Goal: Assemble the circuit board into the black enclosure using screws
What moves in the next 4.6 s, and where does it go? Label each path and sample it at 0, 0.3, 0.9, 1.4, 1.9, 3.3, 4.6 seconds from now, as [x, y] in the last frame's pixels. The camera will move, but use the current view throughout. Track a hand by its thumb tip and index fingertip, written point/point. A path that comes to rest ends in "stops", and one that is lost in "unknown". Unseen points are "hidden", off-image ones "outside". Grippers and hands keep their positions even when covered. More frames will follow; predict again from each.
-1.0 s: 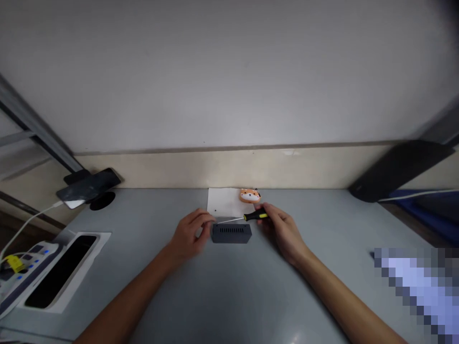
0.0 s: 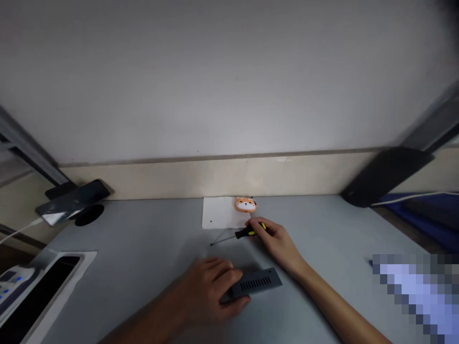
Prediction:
black enclosure: [251, 285] [245, 274] [224, 241] stops
black and yellow screwdriver: [244, 232] [246, 230] [256, 223] [247, 227] stops
left hand: [248, 300]/[242, 280] [239, 288]/[236, 269] [215, 247]/[215, 236] [214, 245]/[211, 231] [214, 245]/[210, 235] [210, 238]/[213, 237] [209, 239]/[211, 239]
right hand: [251, 221]/[245, 228] [255, 218]/[248, 224] [271, 209]/[259, 217] [260, 215]/[249, 221] [262, 215]/[251, 220] [264, 215]/[252, 219] [263, 216]/[254, 221]

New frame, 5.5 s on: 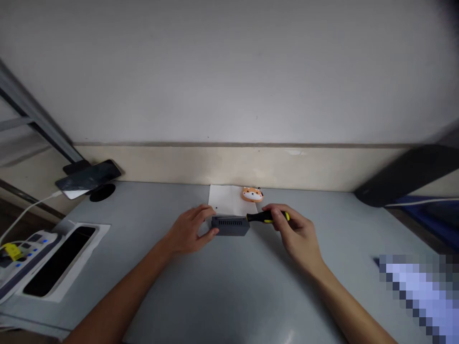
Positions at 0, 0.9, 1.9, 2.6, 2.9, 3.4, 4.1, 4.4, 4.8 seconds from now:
black enclosure: [230, 226] [230, 225] [221, 225] [229, 226] [229, 226] [229, 227] [229, 227] [219, 225] [229, 233]
black and yellow screwdriver: [258, 217] [254, 207] [274, 211] [271, 212] [269, 211] [270, 213] [271, 213] [270, 215] [291, 231]
left hand: [215, 230]/[216, 216] [217, 229]/[218, 222] [212, 226]/[218, 220] [219, 229]/[233, 221] [220, 230]/[235, 219] [219, 231]/[236, 221] [219, 230]/[235, 219] [215, 228]/[220, 216] [221, 224]/[225, 218]
right hand: [272, 209]/[263, 212] [263, 210]/[258, 204] [294, 196]/[281, 204] [291, 196]/[278, 206] [287, 197]/[275, 206] [287, 201]/[277, 209] [288, 202]/[278, 208] [284, 203]/[276, 209] [304, 204]/[294, 220]

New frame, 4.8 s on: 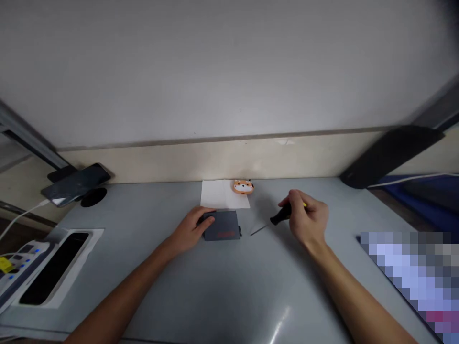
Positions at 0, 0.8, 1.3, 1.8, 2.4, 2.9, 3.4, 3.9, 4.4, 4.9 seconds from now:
black enclosure: [222, 226] [223, 225] [223, 226] [222, 225] [222, 224] [223, 225] [222, 226] [222, 226] [222, 226] [224, 242]
black and yellow screwdriver: [278, 218] [251, 238] [232, 249] [235, 244] [246, 236] [252, 223] [253, 220] [258, 213] [264, 201] [267, 197]
left hand: [212, 217]/[217, 212] [214, 224]/[219, 220] [215, 224]/[219, 222] [214, 223]/[219, 222] [213, 231]/[219, 228] [216, 228]/[220, 229] [197, 202]/[198, 201] [210, 199]/[212, 198] [210, 206]/[211, 208] [222, 223]/[227, 218]
right hand: [288, 192]/[281, 207] [258, 225]/[254, 238] [239, 242]/[233, 249] [243, 234]/[238, 243] [262, 225]/[252, 234] [271, 209]/[257, 219] [271, 203]/[259, 214] [275, 198]/[262, 208] [284, 185]/[270, 196] [277, 184]/[278, 191]

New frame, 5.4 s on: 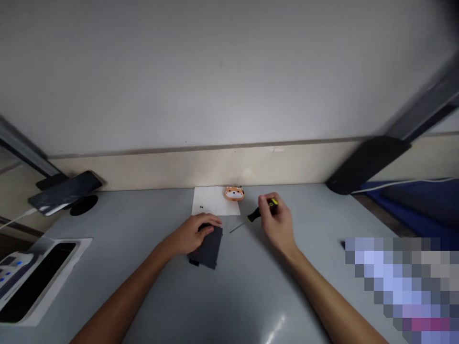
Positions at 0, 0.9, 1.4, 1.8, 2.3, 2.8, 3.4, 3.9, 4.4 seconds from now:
black enclosure: [207, 246] [208, 245] [207, 245] [208, 245] [208, 245] [208, 246] [217, 255] stops
black and yellow screwdriver: [254, 215] [231, 239] [230, 242] [230, 242] [230, 241] [239, 234] [247, 207] [244, 207] [240, 209]
small black screw: hidden hidden hidden hidden hidden [215, 257] [215, 212] [202, 206] [204, 210]
left hand: [214, 227]/[223, 228] [212, 224]/[222, 227] [212, 224]/[222, 227] [215, 230]/[223, 228] [216, 232]/[223, 228] [217, 231]/[225, 227] [215, 221]/[218, 213] [201, 210]/[203, 209] [200, 207]/[203, 204]
right hand: [260, 196]/[260, 204] [232, 222]/[236, 228] [230, 224]/[235, 231] [230, 223]/[235, 230] [231, 223]/[235, 229] [242, 213]/[245, 221] [258, 194]/[255, 202] [252, 197]/[248, 202] [250, 198]/[246, 204]

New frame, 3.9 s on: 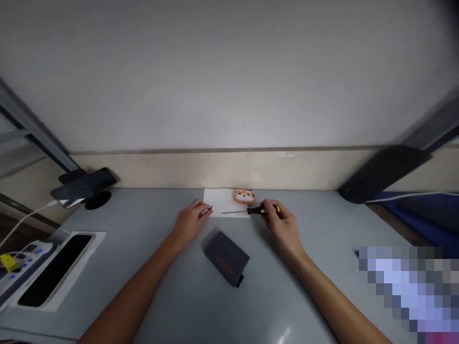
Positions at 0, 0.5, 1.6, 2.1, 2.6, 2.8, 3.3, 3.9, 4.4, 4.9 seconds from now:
black enclosure: [227, 257] [227, 257] [227, 257] [227, 257] [227, 257] [227, 257] [227, 257] [232, 245] [233, 246] [237, 237]
black and yellow screwdriver: [255, 210] [251, 212] [260, 214] [261, 215] [263, 214] [264, 214] [274, 237] [273, 236] [271, 241] [268, 229]
left hand: [211, 211]/[213, 211] [209, 209]/[213, 206] [204, 214]/[214, 210] [202, 212]/[212, 207] [203, 213]/[213, 208] [203, 212]/[213, 208] [207, 212]/[215, 211] [221, 224]/[231, 228] [232, 263]/[239, 239] [231, 242]/[240, 226]
right hand: [264, 200]/[259, 206] [261, 202]/[256, 207] [271, 198]/[266, 208] [272, 198]/[268, 209] [274, 197]/[270, 208] [275, 197]/[270, 208] [269, 209]/[275, 223] [280, 219]/[283, 234] [275, 219]/[278, 233] [282, 214]/[277, 224]

